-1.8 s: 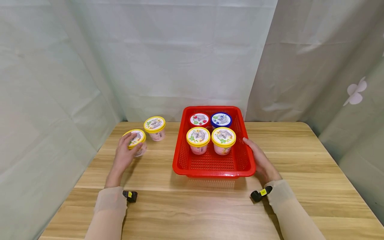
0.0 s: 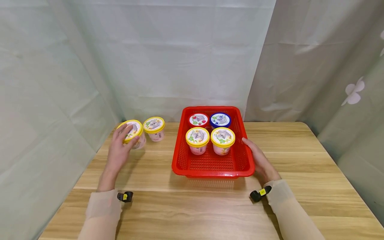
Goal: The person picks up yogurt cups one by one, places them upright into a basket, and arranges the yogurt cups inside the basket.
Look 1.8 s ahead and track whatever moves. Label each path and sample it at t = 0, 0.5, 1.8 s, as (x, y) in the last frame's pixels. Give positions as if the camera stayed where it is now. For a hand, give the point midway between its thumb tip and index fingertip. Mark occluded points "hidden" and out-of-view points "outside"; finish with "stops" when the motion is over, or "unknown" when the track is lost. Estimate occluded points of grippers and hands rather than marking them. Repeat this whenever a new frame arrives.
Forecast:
yogurt cup with yellow lid: (133, 134) (149, 126) (185, 126)
left hand: (128, 132) (144, 125) (177, 123)

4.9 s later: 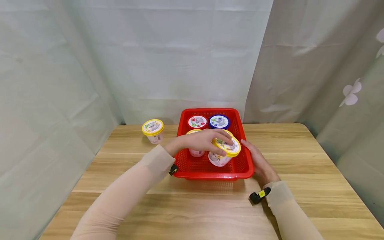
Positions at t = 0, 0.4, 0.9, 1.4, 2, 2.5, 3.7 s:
yogurt cup with yellow lid: (224, 151) (226, 157) (228, 163) stops
left hand: (223, 151) (226, 157) (228, 165) (224, 164) (219, 163) (217, 164) (216, 157)

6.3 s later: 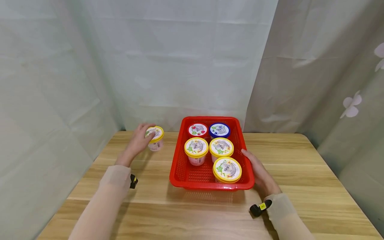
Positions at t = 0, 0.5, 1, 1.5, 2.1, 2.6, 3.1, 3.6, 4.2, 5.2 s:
yogurt cup with yellow lid: (155, 139) (155, 139) (155, 139) (155, 139) (156, 138) (155, 138) (155, 135) (155, 127) (157, 123) (161, 121)
left hand: (148, 129) (148, 131) (149, 134) (150, 135) (151, 136) (151, 135) (150, 132) (151, 123) (152, 119) (157, 119)

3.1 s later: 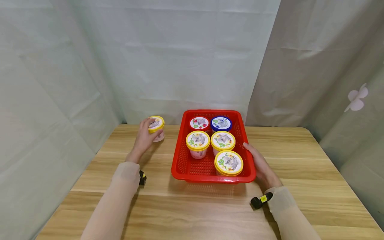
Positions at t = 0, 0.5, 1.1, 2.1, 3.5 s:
yogurt cup with yellow lid: (156, 129) (157, 120) (158, 117) (162, 114) (187, 119)
left hand: (151, 125) (152, 116) (153, 113) (158, 112) (183, 116)

